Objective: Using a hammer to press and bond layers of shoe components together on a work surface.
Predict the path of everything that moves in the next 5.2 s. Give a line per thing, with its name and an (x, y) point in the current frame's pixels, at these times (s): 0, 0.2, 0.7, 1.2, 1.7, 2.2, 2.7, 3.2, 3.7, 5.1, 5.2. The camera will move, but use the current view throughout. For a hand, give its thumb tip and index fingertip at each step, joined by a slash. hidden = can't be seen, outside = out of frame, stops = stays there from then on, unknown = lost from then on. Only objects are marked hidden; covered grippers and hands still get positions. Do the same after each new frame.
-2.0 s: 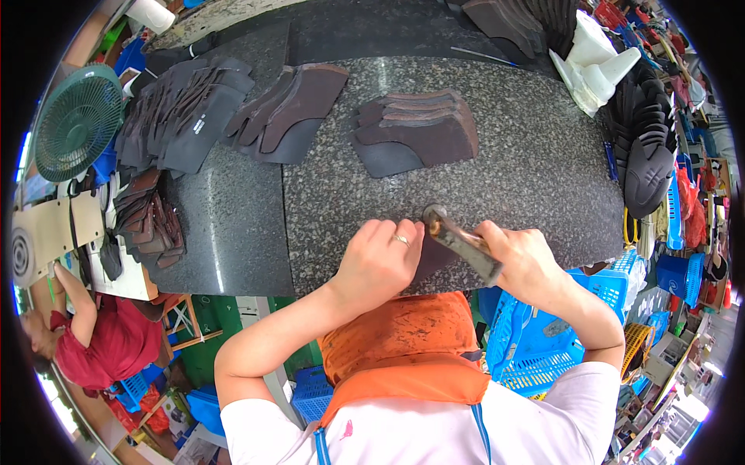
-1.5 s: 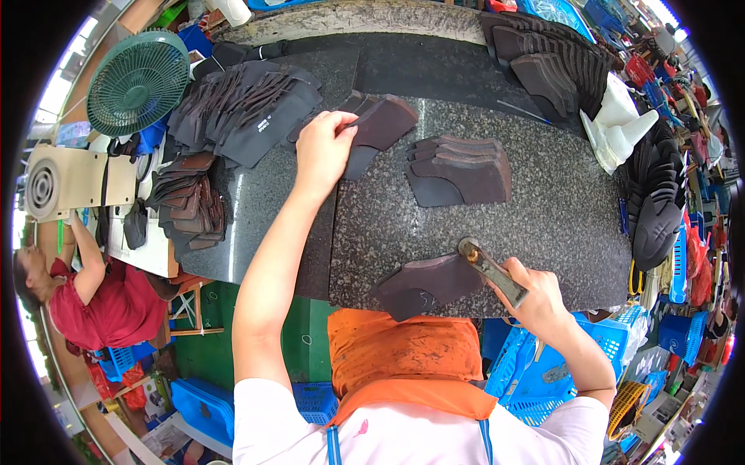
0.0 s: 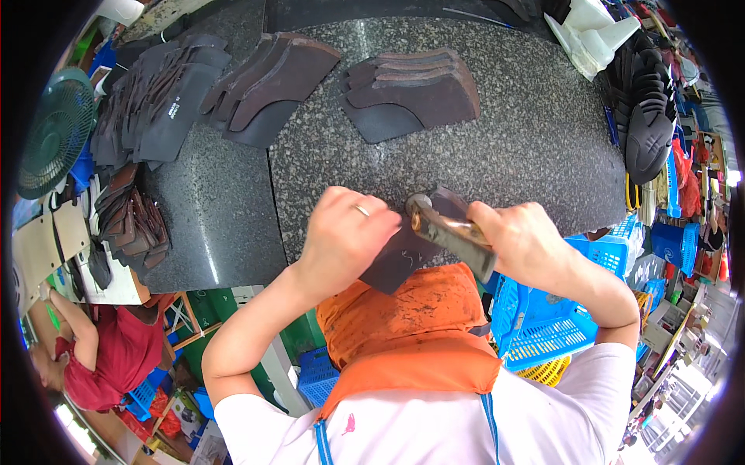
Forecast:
hammer with wooden handle: (445, 231) (445, 234) (430, 253) (432, 247) (432, 247) (436, 46) (496, 90) (494, 111) (490, 122) (478, 215) (477, 216)
brown and black shoe panel: (405, 248) (407, 249) (405, 258) (404, 256) (410, 257) (337, 102) (319, 97) stops
brown and black shoe panel: (416, 102) (416, 102) (416, 102) (416, 102) (416, 102) (417, 111) (485, 176) (464, 202) (443, 216) (439, 241) (439, 242)
brown and black shoe panel: (413, 76) (413, 76) (413, 76) (413, 76) (413, 76) (418, 84) (495, 166) (478, 192) (459, 212) (470, 149) (470, 149)
brown and black shoe panel: (410, 60) (410, 60) (410, 60) (410, 60) (410, 60) (416, 69) (493, 146) (494, 188) (476, 212) (466, 92) (466, 92)
left hand: (386, 231)/(392, 221) (374, 241)/(381, 229) (372, 249)/(374, 239) (371, 258)/(372, 249) (371, 265)/(374, 251) (301, 141)/(301, 116) (464, 187)/(455, 167) (454, 205)/(456, 164) (443, 230)/(417, 218) (416, 224)/(420, 202) (416, 222)/(421, 207)
right hand: (472, 242)/(483, 221) (470, 245)/(482, 226) (450, 250)/(466, 230) (444, 256)/(460, 237) (442, 258)/(459, 239) (437, 74)/(451, 56) (478, 126)/(484, 114) (472, 150)/(474, 141) (462, 172)/(464, 154) (494, 241)/(495, 217) (493, 241)/(498, 219)

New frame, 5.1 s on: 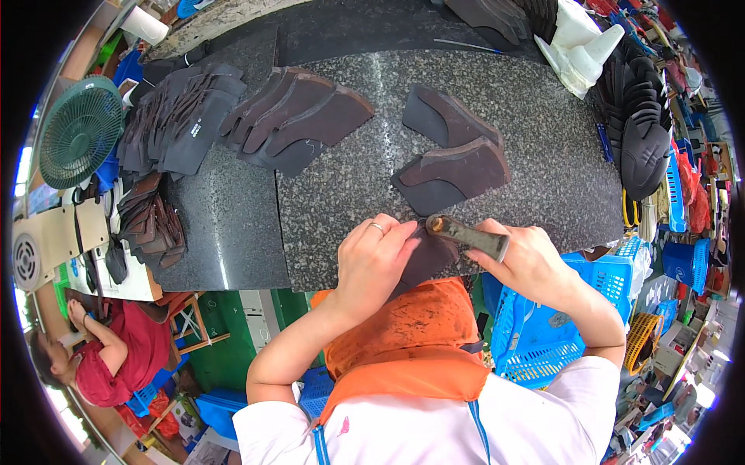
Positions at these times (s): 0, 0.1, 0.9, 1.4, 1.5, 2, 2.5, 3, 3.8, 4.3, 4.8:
hammer with wooden handle: (463, 235) (463, 236) (452, 249) (451, 255) (462, 236) (468, 235) (445, 264) (439, 256) (484, 170) (465, 235) (458, 239)
brown and black shoe panel: (424, 258) (423, 259) (416, 269) (410, 270) (414, 268) (416, 266) (401, 275) (405, 272) (327, 135) stops
brown and black shoe panel: (456, 172) (456, 172) (456, 172) (456, 172) (456, 172) (456, 172) (456, 172) (456, 172) (438, 199) (430, 247) (434, 253)
left hand: (405, 243)/(408, 223) (405, 241)/(408, 227) (395, 262)/(404, 249) (382, 265)/(394, 249) (383, 266)/(393, 250) (383, 264)/(392, 249) (375, 265)/(379, 254) (380, 277)/(382, 259) (373, 193)/(368, 158) (407, 229)/(404, 219) (403, 235)/(412, 226)
right hand: (478, 259)/(480, 236) (478, 259)/(484, 238) (466, 265)/(478, 246) (468, 268)/(477, 251) (469, 263)/(480, 248) (462, 268)/(475, 248) (452, 276)/(465, 254) (443, 279)/(459, 263) (479, 193)/(483, 178) (482, 256)/(478, 225) (473, 248)/(481, 230)

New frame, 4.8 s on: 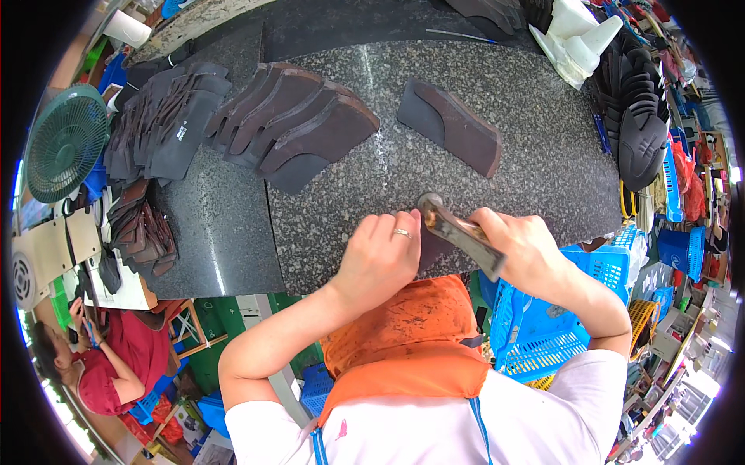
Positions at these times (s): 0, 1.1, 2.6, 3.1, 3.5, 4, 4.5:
hammer with wooden handle: (456, 234) (433, 249) (529, 166) (515, 229) (481, 228) (461, 219) (451, 228)
brown and black shoe panel: (432, 249) (402, 269) (348, 131) (366, 136) (342, 154) stops
brown and black shoe panel: (452, 127) (452, 127) (478, 178) (464, 241) (418, 236) (425, 237) (419, 247)
left hand: (400, 231)/(408, 221) (370, 263)/(376, 256) (319, 157)/(314, 130) (364, 159)/(351, 131) (402, 228)/(398, 215) (396, 229)/(404, 210) (386, 239)/(393, 229)
right hand: (472, 242)/(480, 224) (445, 262)/(455, 240) (516, 188)/(526, 175) (504, 252)/(517, 230) (493, 247)/(494, 218) (476, 238)/(481, 218) (467, 241)/(475, 222)

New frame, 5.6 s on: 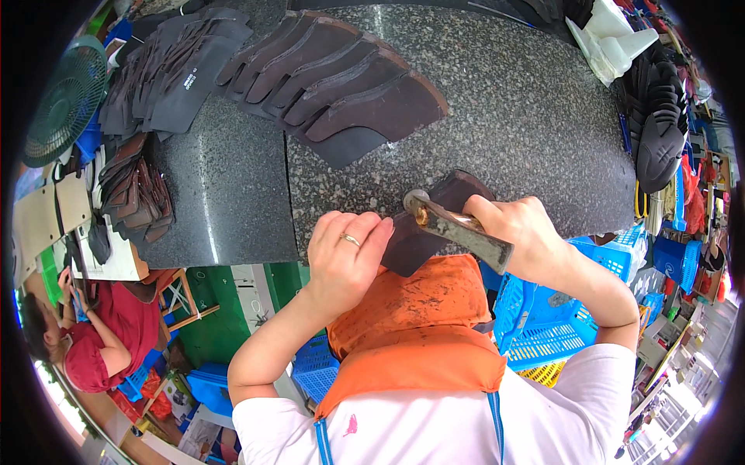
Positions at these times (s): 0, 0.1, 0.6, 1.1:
hammer with wooden handle: (454, 229) (451, 224) (434, 243) (535, 77)
brown and black shoe panel: (419, 238) (418, 238) (430, 225) (414, 210)
right hand: (461, 242)/(478, 220) (460, 242)/(475, 218) (454, 239)/(467, 219) (556, 95)/(565, 78)

